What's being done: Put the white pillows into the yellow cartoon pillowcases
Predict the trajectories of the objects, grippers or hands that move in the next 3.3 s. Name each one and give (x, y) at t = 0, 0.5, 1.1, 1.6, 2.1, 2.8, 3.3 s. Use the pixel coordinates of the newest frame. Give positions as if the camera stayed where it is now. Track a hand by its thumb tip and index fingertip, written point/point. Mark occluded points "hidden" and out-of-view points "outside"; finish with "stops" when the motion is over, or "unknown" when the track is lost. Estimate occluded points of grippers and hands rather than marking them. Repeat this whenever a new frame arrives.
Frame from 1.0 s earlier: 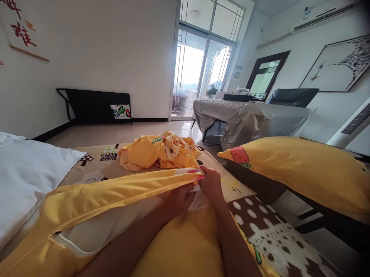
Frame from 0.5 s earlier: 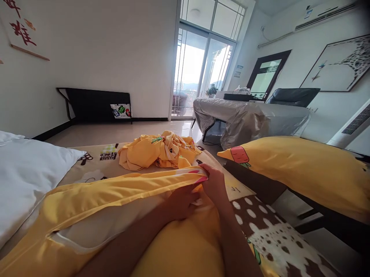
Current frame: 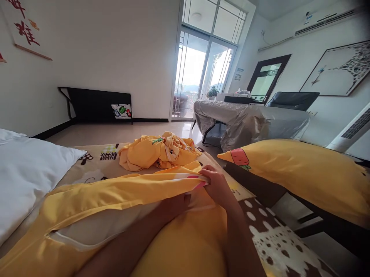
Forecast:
right hand: (203, 182)/(196, 180) (201, 180)/(194, 174) (200, 179)/(193, 173) (199, 182)/(190, 174) (197, 182)/(188, 173) (195, 178)/(191, 173) (194, 180)/(188, 175)

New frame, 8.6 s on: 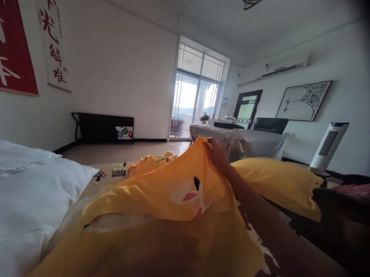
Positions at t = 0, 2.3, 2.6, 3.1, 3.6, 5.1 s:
yellow cartoon pillowcase: (153, 208) (143, 232) (152, 221) (153, 209) (161, 213) (139, 228)
white pillow: (119, 222) outside (127, 276) (137, 245) (139, 237) outside
right hand: (206, 145)/(204, 143) (226, 107)/(227, 117) (239, 94)/(231, 104) (233, 106)/(238, 115) (234, 122)/(231, 122) unknown

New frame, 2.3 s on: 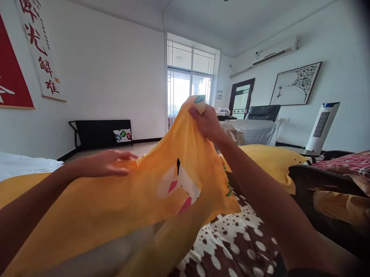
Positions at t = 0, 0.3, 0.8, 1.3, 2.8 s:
yellow cartoon pillowcase: (130, 208) (135, 198) (139, 192) (147, 196) (127, 206)
white pillow: (113, 252) (116, 231) (126, 217) (129, 213) (127, 244)
right hand: (190, 104)/(195, 112) (192, 94)/(193, 102) (201, 102)/(206, 109) (204, 116)/(202, 115) unknown

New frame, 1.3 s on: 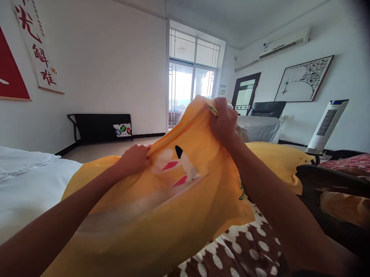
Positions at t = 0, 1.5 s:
yellow cartoon pillowcase: (147, 196) (125, 208)
white pillow: (127, 215) (125, 251)
left hand: (148, 161)/(152, 159) (157, 166)/(154, 164)

